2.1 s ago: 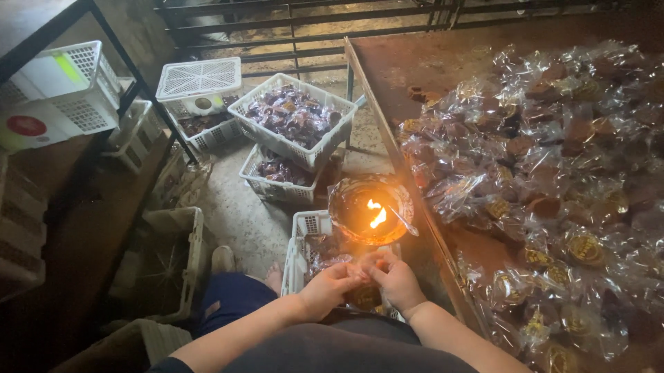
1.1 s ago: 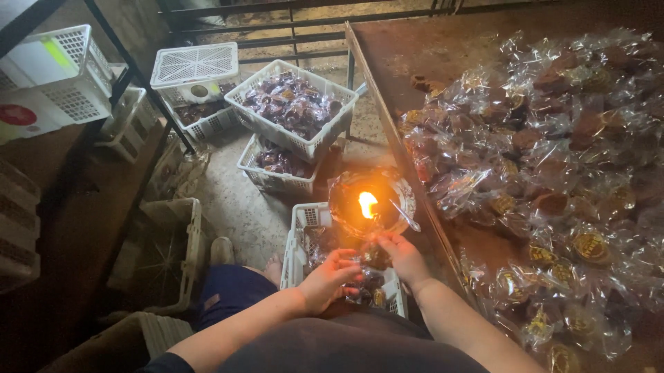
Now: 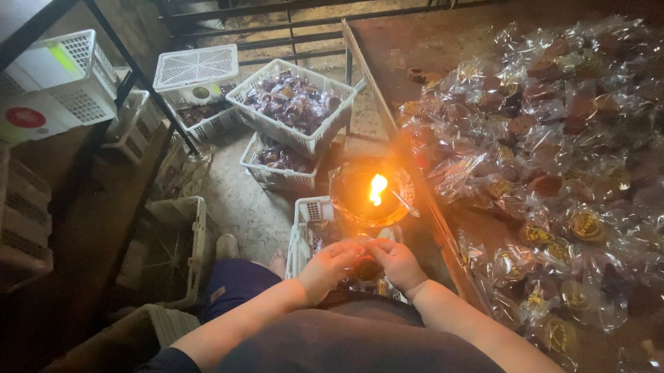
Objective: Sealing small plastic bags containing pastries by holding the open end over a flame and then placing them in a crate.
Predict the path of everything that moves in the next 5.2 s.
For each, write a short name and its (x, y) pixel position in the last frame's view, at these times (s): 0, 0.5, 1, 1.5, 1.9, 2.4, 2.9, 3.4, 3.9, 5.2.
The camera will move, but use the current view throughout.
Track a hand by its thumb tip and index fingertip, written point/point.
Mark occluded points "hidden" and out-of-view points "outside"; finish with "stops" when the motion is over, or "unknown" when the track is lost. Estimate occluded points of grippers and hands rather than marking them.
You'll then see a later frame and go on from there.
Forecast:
bagged round brown pastry: (365, 266) (368, 253) (380, 238) (362, 258) hidden hidden hidden hidden hidden hidden
bagged round brown pastry: (586, 226) (586, 226) (586, 226) (586, 226) (586, 226) (567, 227) (363, 249) (361, 262) (355, 265) hidden
left hand: (361, 256)/(362, 247) (336, 229)/(337, 227) (356, 249)/(354, 239) (344, 270)/(357, 254) (348, 261)/(346, 246) (351, 258)/(354, 254) (338, 238)/(363, 239) (362, 258)/(361, 252) (344, 234)/(345, 236) (345, 259)/(340, 239)
right hand: (364, 242)/(361, 245) (369, 241)/(367, 240) (382, 220)/(385, 225) (363, 251)/(368, 248) (451, 196)/(455, 185) (558, 235)/(565, 217) (368, 246)/(356, 232) (368, 247)/(361, 249) (362, 249)/(355, 252) (424, 206)/(428, 195)

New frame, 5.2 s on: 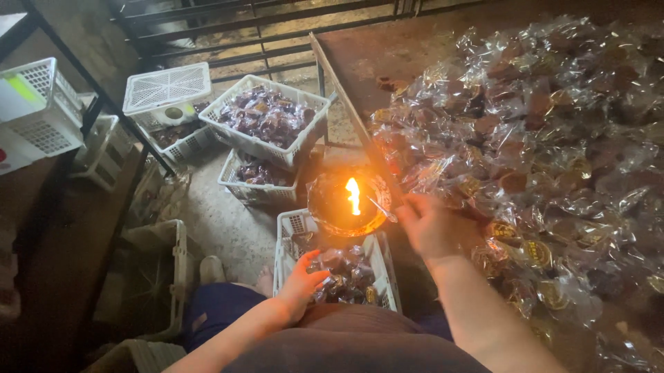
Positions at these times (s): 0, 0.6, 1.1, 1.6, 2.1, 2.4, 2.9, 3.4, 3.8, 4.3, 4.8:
bagged round brown pastry: (502, 230) (476, 205) (337, 271) (329, 258) (347, 281) (345, 269) (351, 250) (344, 273) hidden hidden hidden
bagged round brown pastry: hidden hidden (449, 257) (449, 257) (449, 257) (449, 257) (449, 257) (449, 257) (449, 257) (456, 261) (350, 246)
left hand: (327, 272)/(321, 253) (327, 270)/(329, 261) (341, 274)/(340, 264) (338, 267)/(333, 251) (341, 263)/(344, 264) (318, 246)/(318, 246) (340, 261)/(339, 253) (340, 278)/(337, 265) (326, 272)/(322, 258) (328, 273)/(326, 263) (340, 262)/(342, 244)
right hand: (399, 212)/(403, 201) (463, 206)/(472, 198) (345, 282)/(343, 259) (354, 252)/(349, 253) (347, 259)/(345, 256) (345, 260)/(338, 255) (356, 244)/(351, 239) (351, 260)/(349, 253) (438, 240)/(445, 238) (464, 290)/(466, 260) (360, 266)/(353, 234)

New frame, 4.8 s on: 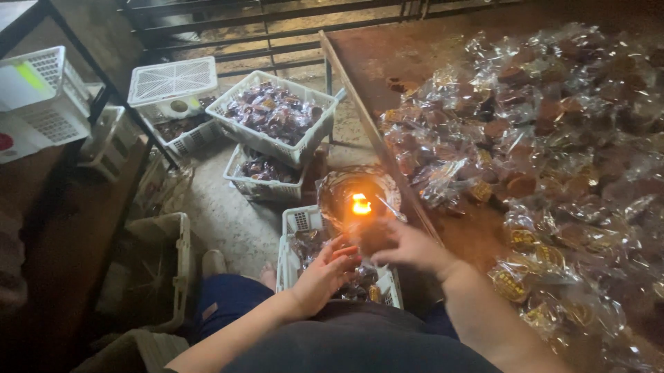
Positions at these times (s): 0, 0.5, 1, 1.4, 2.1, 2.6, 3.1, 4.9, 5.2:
bagged round brown pastry: (367, 238) (343, 259) (347, 256) (362, 266) (371, 235) (356, 258) hidden hidden hidden
left hand: (351, 255)/(352, 239) (355, 274)/(359, 262) (357, 269)/(354, 256) (352, 253)/(357, 261) (337, 246)/(337, 240) (358, 268)/(351, 258) (280, 265)/(275, 251) unknown
right hand: (372, 260)/(364, 229) (358, 266)/(347, 247) (364, 244)/(359, 233) (363, 245)/(359, 247) (372, 225)/(375, 232) (357, 248)/(359, 254) (374, 240)/(372, 233) (482, 253)/(499, 236) (490, 234)/(521, 223)

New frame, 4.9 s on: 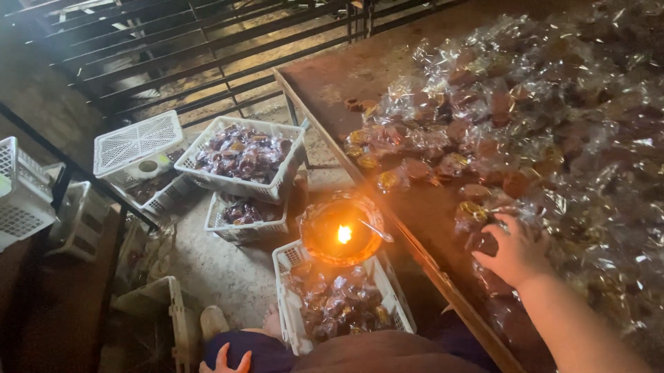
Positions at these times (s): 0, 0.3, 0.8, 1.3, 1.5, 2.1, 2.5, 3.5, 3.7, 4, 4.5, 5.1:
bagged round brown pastry: (470, 214) (473, 218) (344, 279) (339, 304) (340, 299) (347, 305) (365, 269) hidden hidden hidden hidden hidden
bagged round brown pastry: hidden hidden (469, 214) (469, 214) (469, 214) (469, 214) (469, 214) (469, 214) (465, 215) (434, 221) (336, 291) (350, 307)
right hand: (474, 253)/(486, 232) (476, 234)/(502, 216) (351, 281)/(346, 246) (349, 281)/(348, 279) (354, 272)/(351, 259) (341, 303)/(331, 296) (358, 251)/(358, 257) (394, 230)/(393, 221) (440, 222)/(464, 200) (424, 230)/(428, 222) (346, 282)/(349, 286) (345, 287)/(347, 282)

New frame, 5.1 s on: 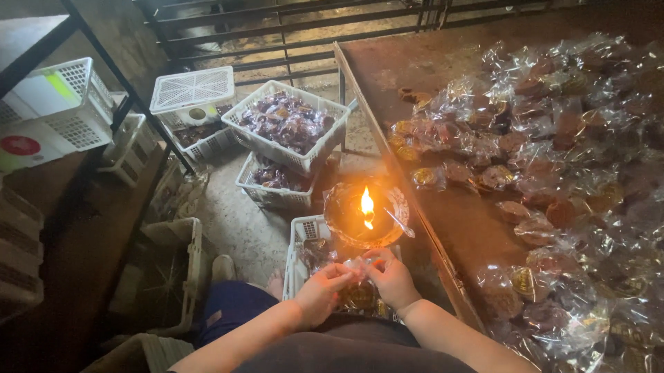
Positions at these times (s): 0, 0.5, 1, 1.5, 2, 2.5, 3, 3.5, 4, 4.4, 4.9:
bagged round brown pastry: (359, 287) (370, 259) (355, 273) (357, 277) hidden hidden hidden hidden hidden hidden hidden
bagged round brown pastry: (513, 210) (513, 210) (513, 210) (513, 210) (512, 223) (378, 246) (352, 280) (351, 289) (380, 252) (357, 277) hidden
left hand: (353, 273)/(350, 277) (330, 253)/(333, 248) (355, 284)/(350, 272) (353, 285)/(345, 281) (339, 280)/(338, 271) (349, 273)/(343, 249) (351, 274)/(345, 273) (347, 268)/(343, 266) (349, 265)/(348, 255) (356, 284)/(359, 275) (345, 287)/(339, 264)
right hand: (358, 267)/(361, 263) (377, 244)/(377, 247) (358, 260)/(362, 273) (373, 260)/(366, 253) (493, 232)/(521, 215) (378, 247)/(382, 242) (361, 264)/(356, 270) (352, 277)/(346, 276) (387, 237)/(388, 241) (359, 255)/(361, 269) (406, 232)/(406, 222)

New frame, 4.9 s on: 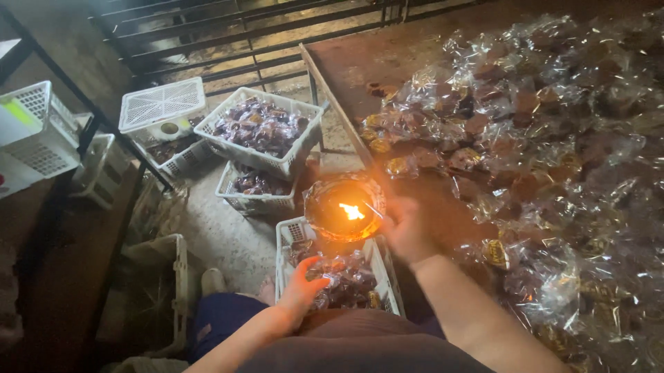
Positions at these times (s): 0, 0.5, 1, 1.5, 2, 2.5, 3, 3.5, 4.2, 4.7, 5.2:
bagged round brown pastry: (466, 189) (453, 196) (437, 210) (328, 271) (335, 271) (330, 289) (339, 282) (351, 250) (342, 275) hidden hidden
left hand: (330, 281)/(322, 260) (323, 277)/(323, 268) (326, 275)/(326, 268) (337, 271)/(343, 267) (332, 268)/(339, 257) (321, 263)/(343, 261) (335, 267)/(339, 267) (306, 250)/(309, 245) (339, 276)/(335, 274) (315, 276)/(314, 275) (331, 280)/(330, 279)
right hand: (383, 221)/(382, 211) (444, 211)/(456, 216) (436, 211)/(430, 208) (332, 272)/(330, 268) (338, 257)/(335, 262) (329, 270)/(334, 282) (339, 258)/(336, 268) (352, 239)/(351, 241) (340, 266)/(347, 264) (393, 220)/(393, 204) (530, 224)/(554, 221)

